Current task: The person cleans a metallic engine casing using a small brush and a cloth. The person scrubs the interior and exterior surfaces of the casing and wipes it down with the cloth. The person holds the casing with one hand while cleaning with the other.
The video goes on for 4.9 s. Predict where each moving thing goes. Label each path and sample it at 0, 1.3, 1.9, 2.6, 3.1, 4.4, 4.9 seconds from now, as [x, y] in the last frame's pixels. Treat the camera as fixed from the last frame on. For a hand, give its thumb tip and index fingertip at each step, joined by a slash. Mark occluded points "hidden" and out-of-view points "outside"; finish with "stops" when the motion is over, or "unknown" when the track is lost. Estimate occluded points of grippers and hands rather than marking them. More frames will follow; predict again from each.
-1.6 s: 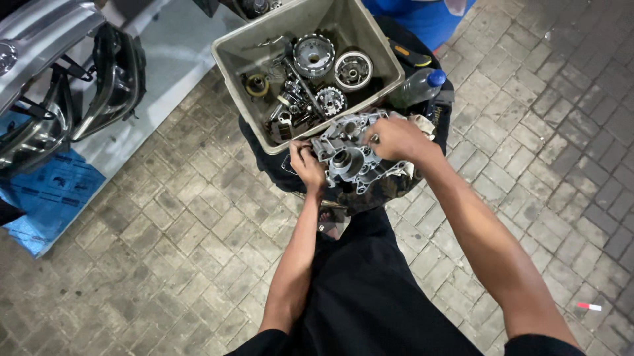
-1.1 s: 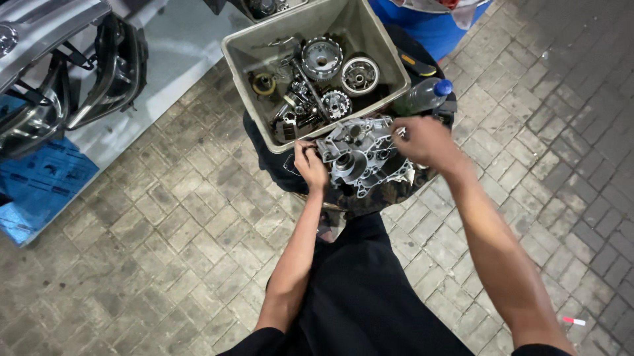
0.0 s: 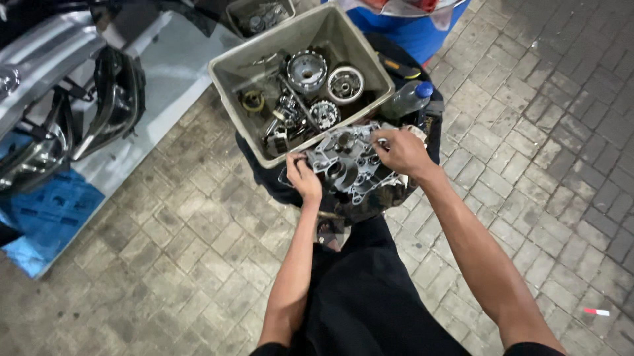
small thin dark-handled brush: [382, 143] [374, 125] hidden hidden hidden [370, 126] [391, 131]
right hand: [370, 146]/[366, 142] [372, 131]/[366, 131] [368, 137]/[369, 138] [361, 126]/[367, 123] [362, 125]/[368, 127] [378, 143]/[384, 147] [385, 134]/[382, 134]

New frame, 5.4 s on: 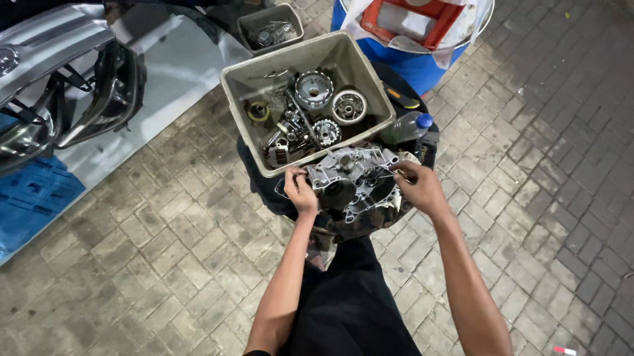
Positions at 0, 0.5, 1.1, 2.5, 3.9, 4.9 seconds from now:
small thin dark-handled brush: [399, 173] [411, 165] [399, 160] [401, 151] [402, 172] [405, 170]
left hand: [299, 174]/[304, 175] [298, 180]/[299, 182] [301, 178]/[299, 180] [301, 178]/[299, 176] [321, 171]/[310, 172] [349, 187]/[319, 177]
right hand: [394, 176]/[389, 165] [402, 156]/[391, 158] [394, 152]/[385, 162] [397, 144]/[388, 152] [409, 166]/[393, 157] [390, 162]/[382, 172]

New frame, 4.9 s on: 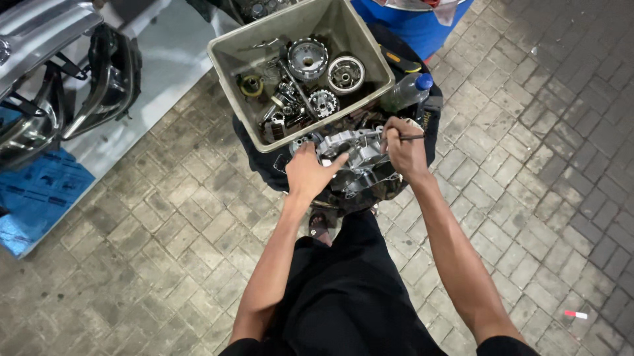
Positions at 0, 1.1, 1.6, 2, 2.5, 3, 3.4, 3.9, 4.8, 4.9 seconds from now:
small thin dark-handled brush: [404, 137] [407, 141] [407, 146] [408, 137] [384, 151] [403, 144] [399, 135] [386, 146] [400, 143] [403, 145]
left hand: [346, 158]/[315, 151] [349, 169]/[317, 153] [351, 167]/[317, 154] [350, 168]/[316, 154] [350, 171]/[317, 158] [346, 166]/[316, 153] stops
right hand: [388, 130]/[380, 141] [395, 131]/[387, 138] [396, 126]/[391, 133] [390, 129]/[387, 135] [371, 144]/[371, 148] [392, 136]/[384, 143] [387, 131]/[378, 138] [374, 140]/[368, 143] [388, 132]/[382, 134] [387, 134]/[382, 136]

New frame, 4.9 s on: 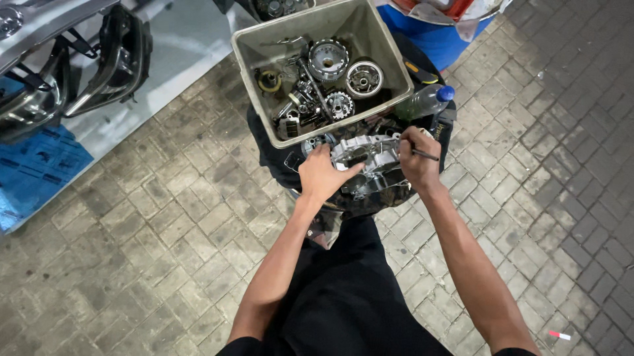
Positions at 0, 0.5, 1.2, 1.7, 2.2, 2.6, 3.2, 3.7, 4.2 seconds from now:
small thin dark-handled brush: [419, 152] [410, 154] [417, 149] [413, 132] [405, 128] [393, 139] [410, 121] [407, 131] [397, 114]
right hand: [405, 140]/[399, 142] [399, 139]/[398, 142] [399, 138]/[399, 139] [396, 129]/[396, 134] [391, 123]/[389, 130] [388, 140]/[387, 135] [393, 130]/[383, 126] [393, 128]/[392, 133] [385, 127]/[382, 127]

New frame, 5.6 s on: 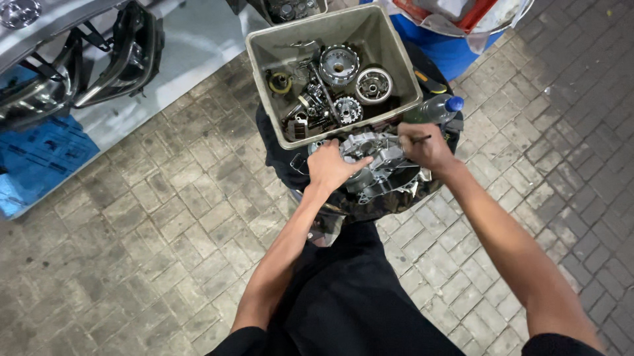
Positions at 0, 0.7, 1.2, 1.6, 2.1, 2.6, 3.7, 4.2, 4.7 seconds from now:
small thin dark-handled brush: [414, 138] [419, 142] [420, 142] [413, 150] [421, 153] [422, 154] [400, 171] [430, 163] [409, 166]
right hand: [401, 141]/[398, 143] [403, 135]/[399, 143] [405, 132]/[400, 139] [401, 138]/[399, 147] [412, 132]/[409, 143] [410, 138]/[412, 141] [396, 153]/[391, 157] [418, 153]/[408, 162] [399, 152]/[388, 158]

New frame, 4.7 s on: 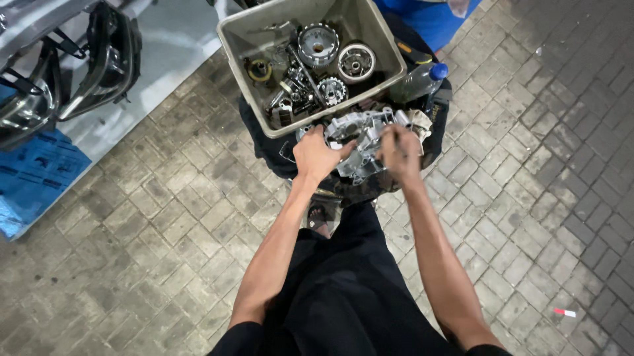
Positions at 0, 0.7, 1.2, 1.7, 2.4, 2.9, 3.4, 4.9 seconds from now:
small thin dark-handled brush: [398, 142] [392, 140] [401, 146] [404, 147] [429, 120] [393, 96] [421, 75] [426, 112]
right hand: [386, 129]/[376, 136] [378, 130]/[374, 140] [383, 136]/[383, 141] [394, 131]/[391, 137] [411, 111]/[401, 119] [380, 104]/[371, 104] [416, 96]/[404, 88] [409, 115]/[405, 120]

